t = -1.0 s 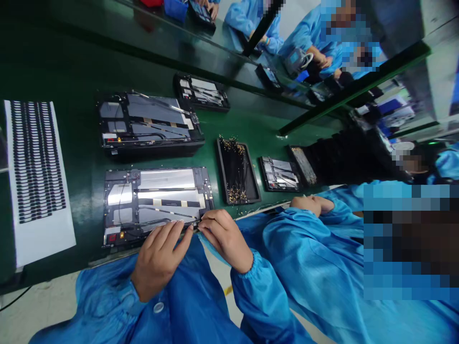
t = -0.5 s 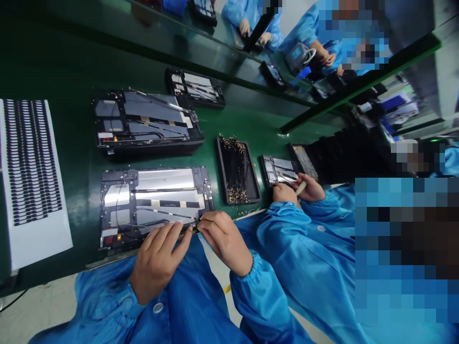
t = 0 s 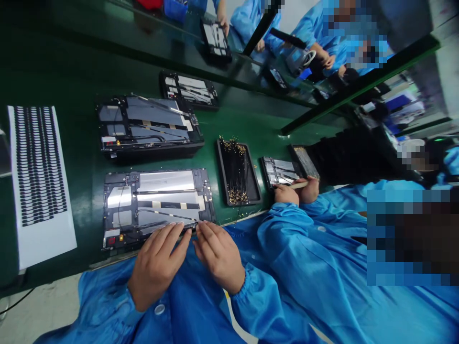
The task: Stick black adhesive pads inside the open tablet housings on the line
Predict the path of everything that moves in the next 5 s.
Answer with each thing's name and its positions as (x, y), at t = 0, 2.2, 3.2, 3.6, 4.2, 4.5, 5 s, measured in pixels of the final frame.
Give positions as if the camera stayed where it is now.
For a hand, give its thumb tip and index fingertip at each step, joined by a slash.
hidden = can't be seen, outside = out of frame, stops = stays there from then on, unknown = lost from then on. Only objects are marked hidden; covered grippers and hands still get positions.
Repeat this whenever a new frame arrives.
open tablet housing: (189, 90) (162, 45) (157, 222) (157, 206) stops
left hand: (179, 248)/(189, 235) (84, 148)/(58, 130) (83, 264)/(72, 237) (21, 259)/(3, 231) (30, 250)/(17, 222) (31, 248)/(27, 220) (119, 269)/(126, 257)
right hand: (199, 246)/(192, 231) (188, 44)/(189, 55) (181, 229)/(191, 207) (31, 237)/(37, 235) (22, 231)/(36, 223) (24, 224)/(31, 224) (162, 252)/(155, 254)

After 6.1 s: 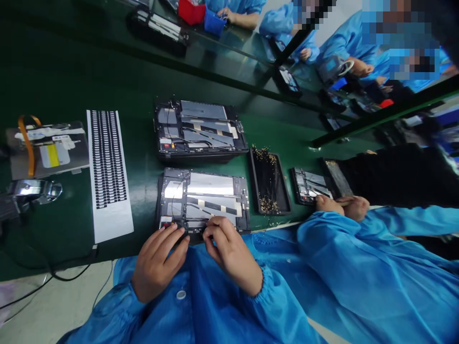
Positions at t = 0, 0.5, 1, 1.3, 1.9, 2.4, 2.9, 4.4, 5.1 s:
left hand: (183, 247)/(190, 240) (188, 245)/(195, 237) (189, 245)/(196, 235) (189, 244)/(195, 235) (190, 245)/(197, 235) (107, 241)/(107, 218) (93, 227)/(80, 202) (225, 244)/(230, 234) (226, 243)/(230, 232)
right hand: (206, 236)/(200, 236) (200, 234)/(196, 235) (205, 236)/(201, 231) (204, 235)/(201, 233) (203, 239)/(198, 232) (151, 229)/(147, 225) (93, 210)/(95, 208) (234, 230)/(228, 230) (235, 230)/(229, 229)

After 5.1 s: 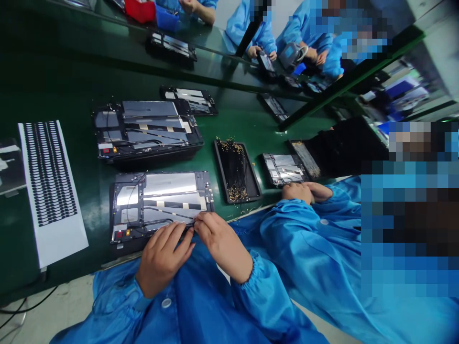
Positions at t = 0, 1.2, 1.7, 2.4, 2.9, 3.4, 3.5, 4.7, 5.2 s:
open tablet housing: (162, 204) (162, 204) (162, 204) (162, 204) (162, 204) (161, 212) (161, 213) (12, 127) (12, 127)
open tablet housing: (189, 99) (189, 99) (189, 99) (189, 99) (189, 99) (189, 99) (189, 99) (113, 100) (122, 65)
left hand: (190, 243)/(192, 231) (191, 242)/(197, 230) (159, 243)/(161, 224) (185, 236)/(189, 223) (186, 241)/(191, 228) (111, 240)/(108, 217) (110, 247)/(105, 223) (37, 85)/(61, 104) unknown
right hand: (196, 229)/(192, 229) (204, 238)/(197, 226) (205, 232)/(201, 226) (203, 232)/(198, 228) (203, 238)/(198, 225) (207, 217)/(208, 200) (209, 220)/(210, 203) (140, 86)/(143, 93) (150, 51)/(148, 55)

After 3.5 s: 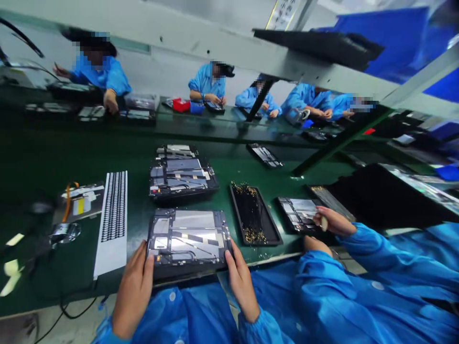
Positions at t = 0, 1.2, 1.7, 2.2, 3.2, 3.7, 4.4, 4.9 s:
open tablet housing: (188, 239) (182, 175) stops
open tablet housing: (176, 151) (163, 154) (174, 136) (206, 185) (186, 237) stops
left hand: (149, 262)/(150, 240) (131, 152)/(136, 160) unknown
right hand: (227, 256)/(229, 240) (182, 148)/(183, 151) (191, 131)/(189, 133) (243, 209)/(239, 209) (109, 254)/(107, 253) (104, 243)/(104, 242) (193, 273)/(188, 274) (185, 273)/(182, 273)

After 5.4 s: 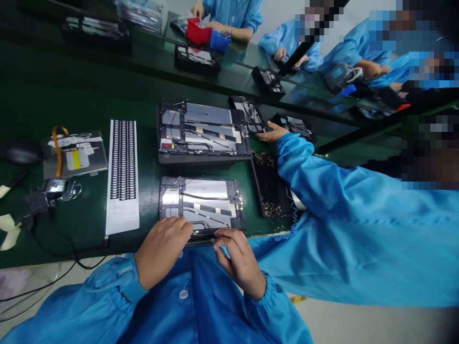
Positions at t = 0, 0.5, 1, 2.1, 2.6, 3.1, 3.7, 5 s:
left hand: (187, 235)/(187, 241) (182, 224)/(187, 220) (182, 247)/(191, 240) (190, 246)/(195, 239) (183, 253)/(190, 245) (113, 228)/(118, 211) (116, 211)/(115, 191) (217, 243)/(225, 233)
right hand: (218, 246)/(215, 246) (199, 237)/(195, 238) (197, 235)/(195, 236) (202, 236)/(196, 234) (203, 248)/(195, 233) (151, 223)/(143, 218) (117, 199)/(120, 201) (229, 232)/(225, 230)

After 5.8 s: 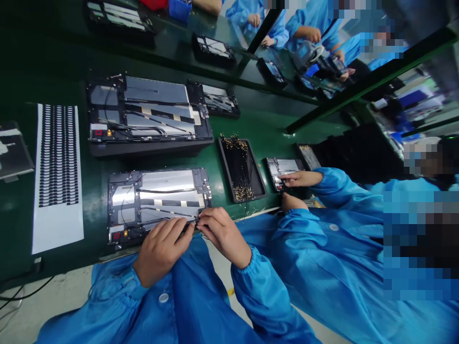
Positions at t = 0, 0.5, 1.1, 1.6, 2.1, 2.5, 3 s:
open tablet housing: (159, 203) (159, 203) (159, 203) (161, 208) (151, 123) (144, 110) (154, 126)
stack of tablet housings: (151, 122) (151, 122) (151, 122) (151, 122) (151, 122) (147, 126) (157, 142)
left hand: (185, 237)/(193, 227) (183, 237)/(194, 229) (174, 240)/(183, 224) (123, 238)/(103, 214) (82, 157)/(61, 126) (47, 105)/(82, 117) (53, 123)/(110, 138)
right hand: (199, 227)/(196, 226) (199, 226)/(196, 225) (203, 239)/(197, 225) (212, 217)/(208, 201) (222, 150)/(212, 135) (206, 112)/(199, 113) (193, 118)/(178, 121)

